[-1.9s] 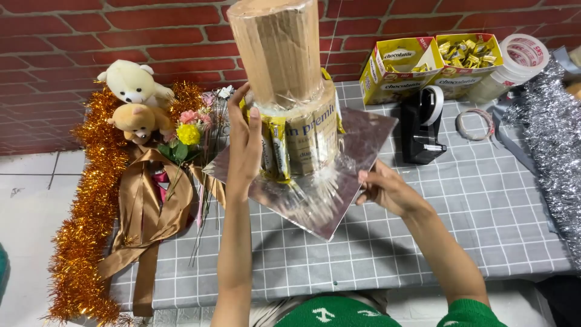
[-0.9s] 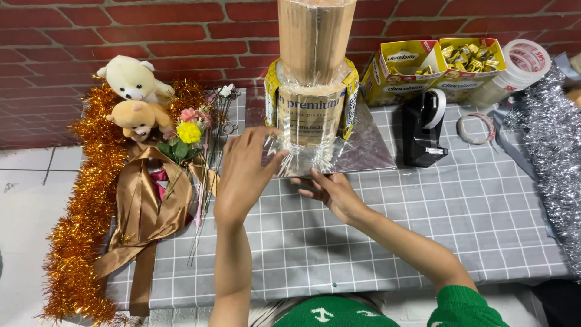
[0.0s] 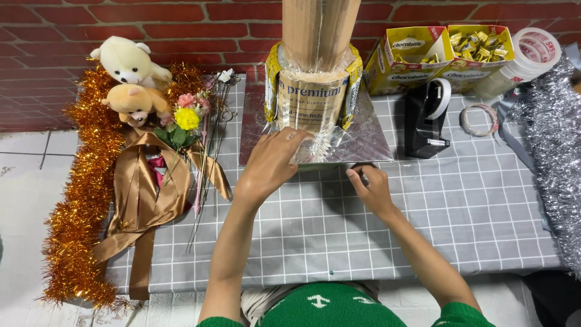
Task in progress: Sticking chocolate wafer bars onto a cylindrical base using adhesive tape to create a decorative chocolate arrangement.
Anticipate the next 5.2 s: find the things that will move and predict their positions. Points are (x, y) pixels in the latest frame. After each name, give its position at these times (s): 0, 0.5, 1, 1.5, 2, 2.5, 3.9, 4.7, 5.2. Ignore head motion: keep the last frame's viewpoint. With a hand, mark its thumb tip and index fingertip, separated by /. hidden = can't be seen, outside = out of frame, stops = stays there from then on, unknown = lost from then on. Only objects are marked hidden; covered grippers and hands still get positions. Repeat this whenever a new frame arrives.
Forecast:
yellow-wrapped chocolate wafer bar: hidden hidden hidden hidden hidden hidden (300, 107) (283, 121) (282, 118)
left hand: (290, 166)/(309, 137) (290, 168)/(307, 141) (310, 165)/(314, 143) (313, 136)/(305, 111) (327, 137)/(316, 113) (320, 133)/(312, 114) (296, 128)/(293, 113) (272, 117)/(269, 108) (272, 113)/(270, 103)
right hand: (346, 171)/(350, 174) (322, 171)/(335, 150) (331, 179)/(342, 165) (414, 154)/(398, 140) (422, 50)/(431, 42) (413, 60)/(418, 50) (307, 92)/(305, 104) (280, 99)/(284, 87) (286, 103)/(282, 97)

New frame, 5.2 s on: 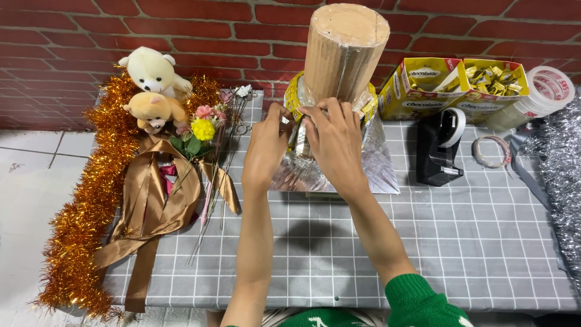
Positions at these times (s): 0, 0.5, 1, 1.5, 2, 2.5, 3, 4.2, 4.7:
left hand: (291, 128)/(289, 119) (290, 130)/(298, 109) (291, 126)/(299, 108) (293, 126)/(299, 108) (293, 125)/(300, 107) (291, 126)/(298, 107) (292, 126)/(292, 100) (288, 127)/(290, 103) (293, 125)/(300, 107)
right hand: (306, 120)/(302, 114) (305, 121)/(304, 114) (385, 144)/(385, 144) (465, 167)/(466, 168) (456, 163)/(453, 168) (451, 178)/(449, 184) (450, 172)/(443, 159) (306, 134)/(301, 103) (310, 130)/(310, 102)

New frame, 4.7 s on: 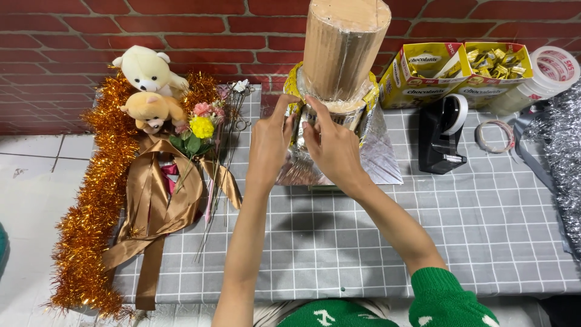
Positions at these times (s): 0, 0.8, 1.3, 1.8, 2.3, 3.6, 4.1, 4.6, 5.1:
yellow-wrapped chocolate wafer bar: (296, 124) (296, 126) (299, 124) (305, 124) (308, 125) (295, 130) stops
left hand: (292, 121)/(298, 102) (292, 122)/(297, 103) (294, 123)/(303, 102) (292, 123)/(303, 102) (286, 125)/(303, 102) (290, 138)/(286, 121) (278, 144)/(277, 121) (283, 134)/(279, 124) (287, 139)/(278, 119)
right hand: (309, 125)/(307, 97) (305, 125)/(302, 94) (439, 139)/(436, 125) (458, 145)/(452, 150) (455, 168)/(451, 178) (305, 142)/(303, 128) (297, 135)/(299, 129) (302, 134)/(291, 126) (306, 138)/(292, 123)

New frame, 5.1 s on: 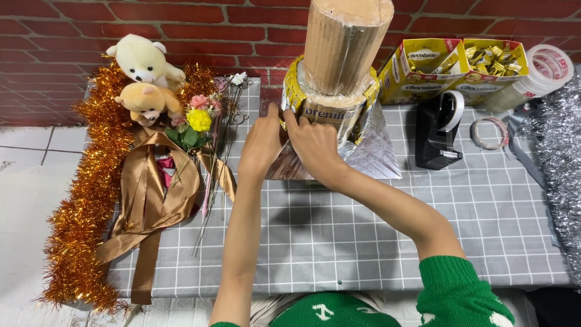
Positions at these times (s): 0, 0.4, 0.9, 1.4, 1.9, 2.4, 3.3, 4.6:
left hand: (285, 133)/(276, 113) (285, 131)/(282, 119) (287, 128)/(278, 109) (290, 128)/(285, 117) (290, 125)/(279, 116) (291, 128)/(280, 124) (288, 122)/(273, 109) (290, 122)/(272, 110)
right hand: (304, 132)/(291, 116) (306, 129)/(292, 101) (317, 145)/(298, 124) (327, 158)/(306, 133) (395, 92)/(391, 92) (414, 74)/(420, 71) (409, 70)/(406, 71) (495, 30)/(489, 18)

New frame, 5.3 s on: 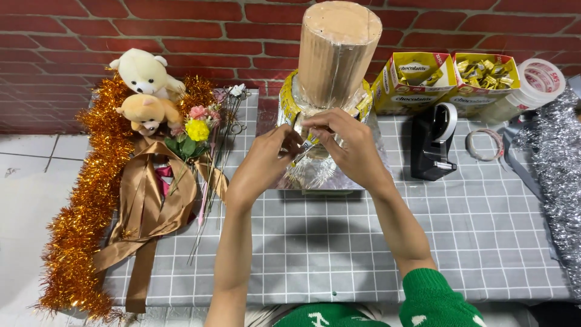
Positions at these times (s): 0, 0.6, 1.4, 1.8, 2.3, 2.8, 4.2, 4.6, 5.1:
yellow-wrapped chocolate wafer bar: (309, 144) (296, 138) (294, 133) stops
left hand: (298, 155)/(301, 142) (294, 137)/(291, 130) (296, 135)/(289, 107) (296, 134)/(296, 111) (295, 134)/(296, 110) (292, 135)/(294, 110) (292, 132)/(292, 111) (291, 133)/(293, 112) (292, 132)/(302, 113)
right hand: (315, 129)/(303, 124) (303, 123)/(296, 113) (312, 125)/(305, 113) (340, 128)/(328, 116) (455, 154)/(457, 155) (454, 160)/(452, 171) (313, 128)/(302, 107) (315, 127)/(303, 106) (318, 124)/(307, 103)

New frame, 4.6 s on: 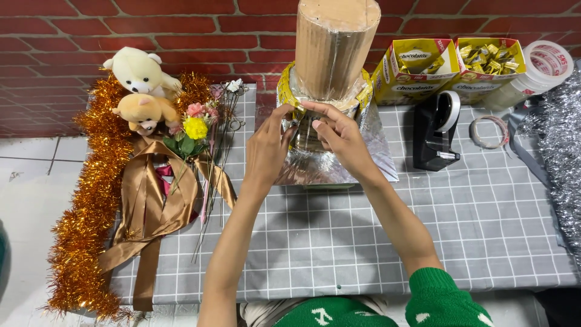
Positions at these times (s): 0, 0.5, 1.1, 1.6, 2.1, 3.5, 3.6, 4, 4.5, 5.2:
left hand: (291, 130)/(292, 109) (292, 129)/(301, 110) (293, 130)/(300, 113) (293, 133)/(301, 110) (289, 135)/(285, 119) (291, 141)/(285, 124) (291, 140)/(283, 127) (295, 140)/(280, 128) (284, 144)/(283, 136) (290, 138)/(284, 132)
right hand: (315, 123)/(302, 103) (318, 120)/(306, 99) (316, 127)/(302, 101) (361, 144)/(347, 132) (466, 145)/(461, 144) (434, 166)/(436, 161) (403, 168)/(400, 159) (310, 150)/(309, 138) (300, 133)/(305, 133) (301, 130)/(301, 122)

